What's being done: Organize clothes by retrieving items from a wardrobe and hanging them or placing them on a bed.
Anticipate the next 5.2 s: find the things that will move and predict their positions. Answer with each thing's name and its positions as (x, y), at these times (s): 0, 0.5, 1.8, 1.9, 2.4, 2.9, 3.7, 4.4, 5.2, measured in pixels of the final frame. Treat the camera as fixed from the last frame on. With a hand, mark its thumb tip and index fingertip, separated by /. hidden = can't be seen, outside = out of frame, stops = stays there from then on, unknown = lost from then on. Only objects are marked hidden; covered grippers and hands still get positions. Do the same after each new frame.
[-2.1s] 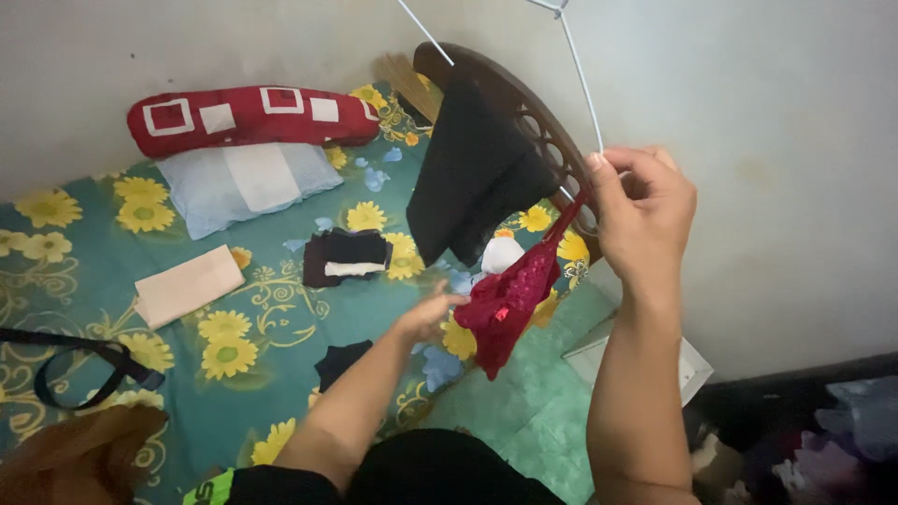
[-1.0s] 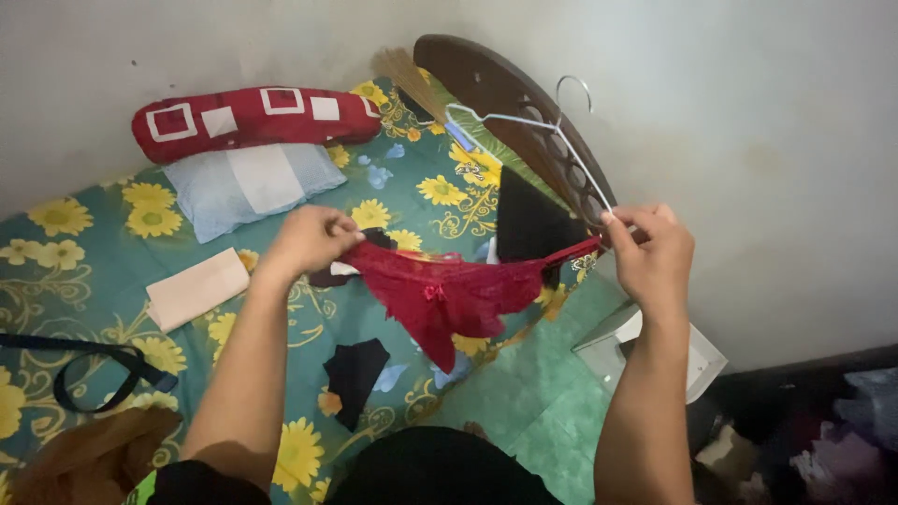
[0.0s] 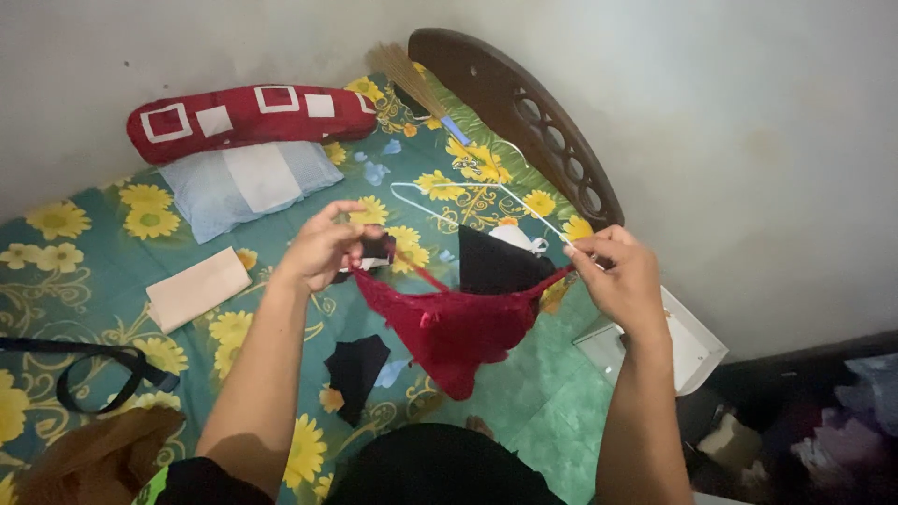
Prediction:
white wire hanger: (501, 187) (498, 210) (521, 188) (523, 191) (524, 186) (589, 149) (820, 161) outside outside
red lace underwear: (455, 328) (454, 321) (475, 295) (475, 298) (472, 315) (496, 312) (685, 283) (825, 297) (819, 247)
black garment: (497, 262) (494, 273) (503, 256) (506, 263) (504, 266) (538, 246) (755, 241) (884, 295) (885, 249)
left hand: (356, 226)/(361, 211) (356, 208)/(359, 192) (425, 205)/(428, 175) (428, 200)/(432, 182) (404, 207)/(406, 196) (449, 186)/(453, 151) (723, 158)/(710, 157) (870, 205)/(891, 190) outside
right hand: (570, 250)/(574, 243) (568, 270)/(570, 267) (591, 260)/(592, 255) (599, 257)/(598, 252) (608, 251)/(608, 245) (664, 230)/(666, 224) (882, 241)/(896, 236) outside outside

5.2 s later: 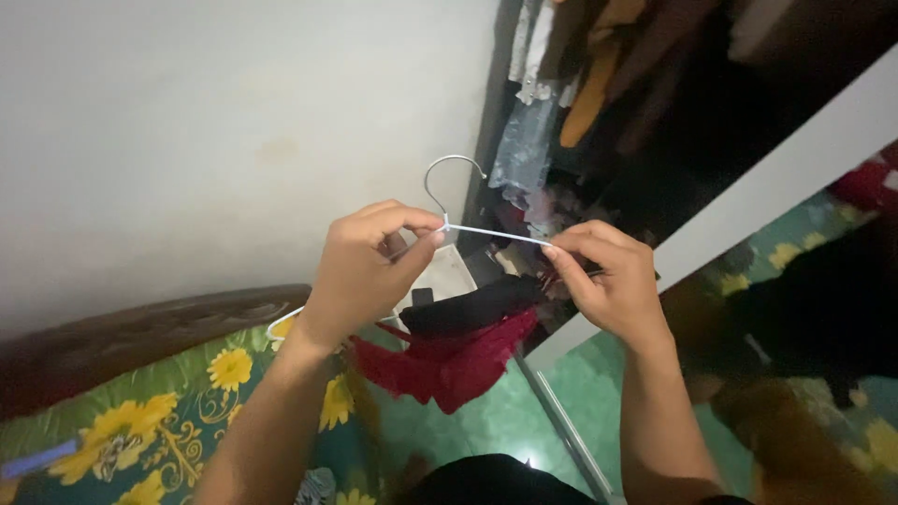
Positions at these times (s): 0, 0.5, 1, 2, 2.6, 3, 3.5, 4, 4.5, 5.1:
white wire hanger: (448, 227) (486, 206) (555, 167) (692, 107) (771, 73) outside outside outside outside outside
red lace underwear: (446, 365) (451, 335) (504, 281) (560, 243) (584, 220) (689, 172) (807, 74) (874, 15) outside outside
black garment: (470, 306) (486, 265) (548, 205) hidden hidden hidden hidden hidden hidden hidden
left hand: (438, 238)/(441, 225) (475, 211)/(477, 204) (540, 174)/(545, 171) (670, 124)/(687, 117) (763, 90)/(798, 76) outside (801, 7)/outside (795, 12)/outside (797, 36)/outside (794, 49)/outside
right hand: (551, 251)/(554, 244) (565, 226)/(569, 216) (616, 173)/(621, 160) (603, 174)/(616, 167) (645, 142)/(666, 119) (816, 58)/(862, 15) outside outside outside outside

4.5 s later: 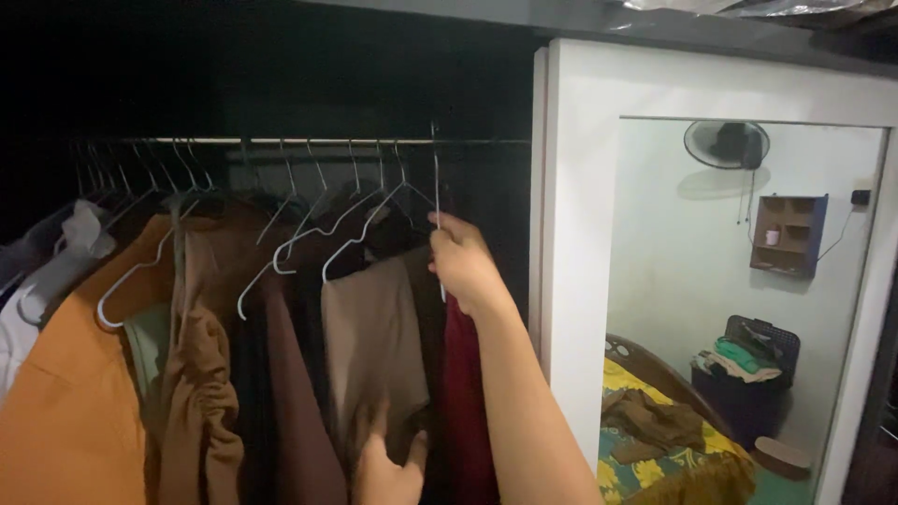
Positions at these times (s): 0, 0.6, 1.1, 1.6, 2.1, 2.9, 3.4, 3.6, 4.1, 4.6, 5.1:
red lace underwear: (462, 351) (449, 327) (465, 345) (459, 345) (462, 376) (462, 376) (462, 376) (462, 376) hidden hidden hidden
left hand: (419, 435)/(381, 396) (424, 441)/(390, 394) (424, 439)/(386, 397) (442, 461)/(409, 409) (440, 467)/(444, 452) outside outside outside outside unknown
right hand: (437, 233)/(430, 217) (431, 210)/(424, 197) (445, 226)/(433, 217) (432, 237)/(437, 210) (439, 262)/(462, 225) outside outside outside outside unknown

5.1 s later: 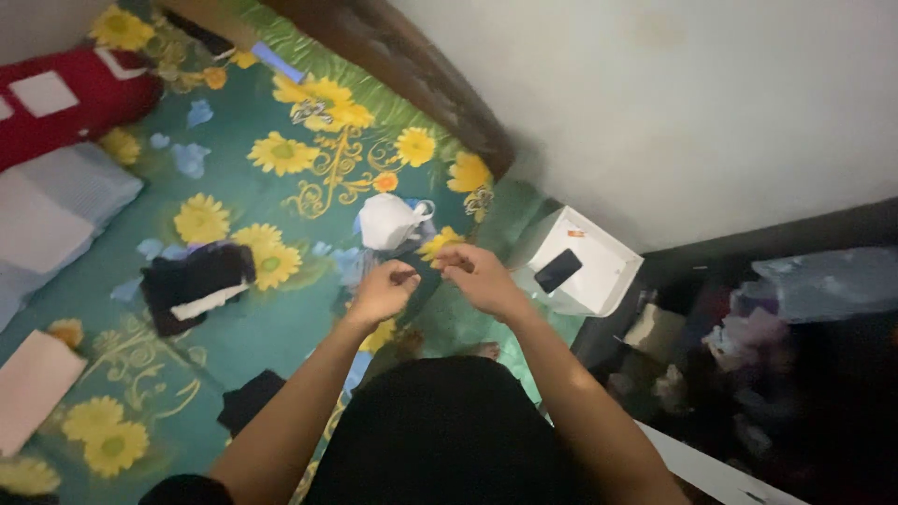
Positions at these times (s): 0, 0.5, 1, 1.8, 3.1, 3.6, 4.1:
white bra: (390, 222) (390, 222) (390, 222) (389, 206) hidden hidden (679, 354)
left hand: (417, 279)/(411, 275) (370, 319)/(365, 321) (386, 298)/(365, 281) (408, 236)/(392, 211) unknown
right hand: (446, 269)/(436, 257) (436, 288)/(426, 274) (478, 312)/(473, 310) (491, 325)/(489, 327) (533, 327)/(531, 325) (569, 337)/(571, 329) (677, 381)/(711, 351)

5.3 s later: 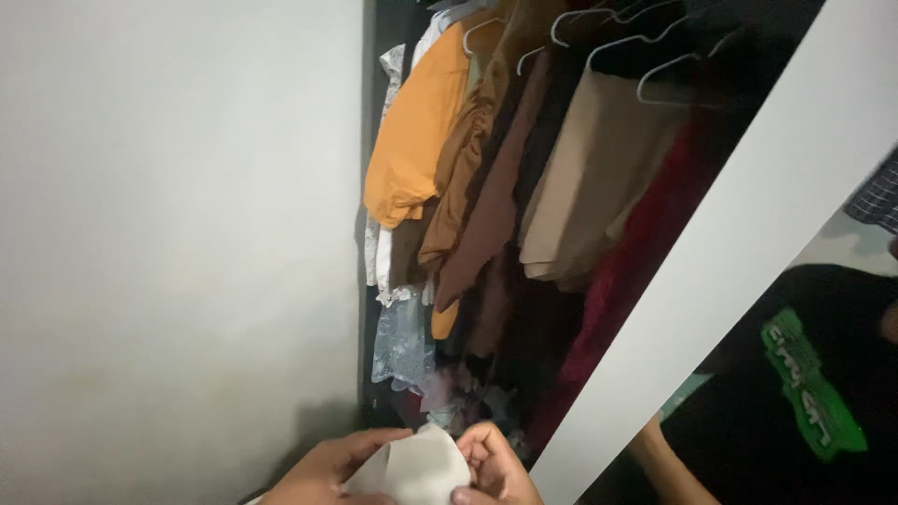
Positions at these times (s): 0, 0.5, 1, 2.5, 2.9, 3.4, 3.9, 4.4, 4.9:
white bra: (418, 470) (417, 470) (431, 466) (332, 467) (373, 445) (343, 415) (305, 457) (310, 482) (302, 488)
left hand: (391, 499)/(407, 436) (383, 465)/(405, 438) (406, 464)/(425, 449) (322, 447)/(351, 405) (302, 427)/(296, 395) (332, 476)/(299, 376) (286, 448)/(322, 434) (306, 486)/(328, 458) (292, 503)/(309, 464)
right hand: (456, 490)/(460, 446) (420, 486)/(425, 420) (420, 481)/(425, 446) outside/(344, 453) (390, 433)/(398, 417) (371, 421)/(356, 392) (318, 493)/(353, 473) (341, 499)/(341, 470) (331, 500)/(326, 485)

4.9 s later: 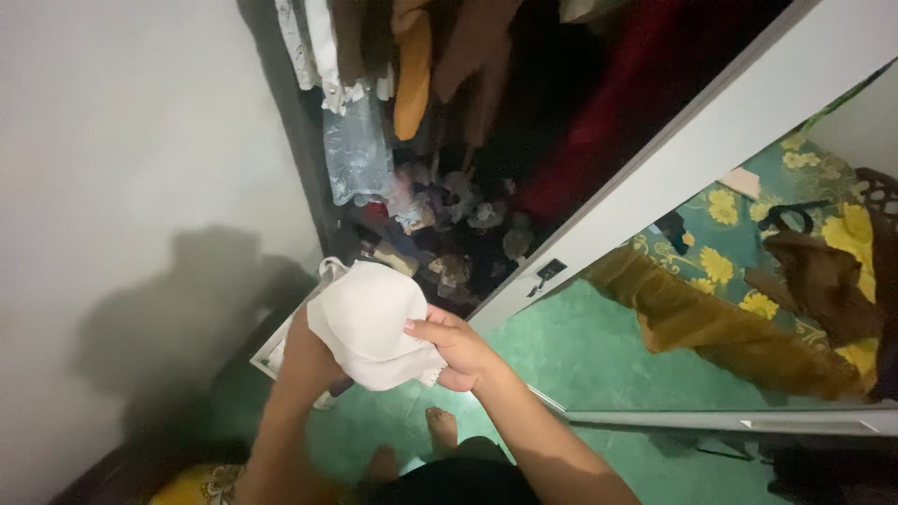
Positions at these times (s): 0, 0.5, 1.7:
white bra: (373, 325) (367, 314) outside
left hand: (373, 340)/(367, 304) (361, 362)/(345, 325) outside
right hand: (408, 324)/(392, 314) (399, 319)/(387, 279) (377, 433)/(356, 423)

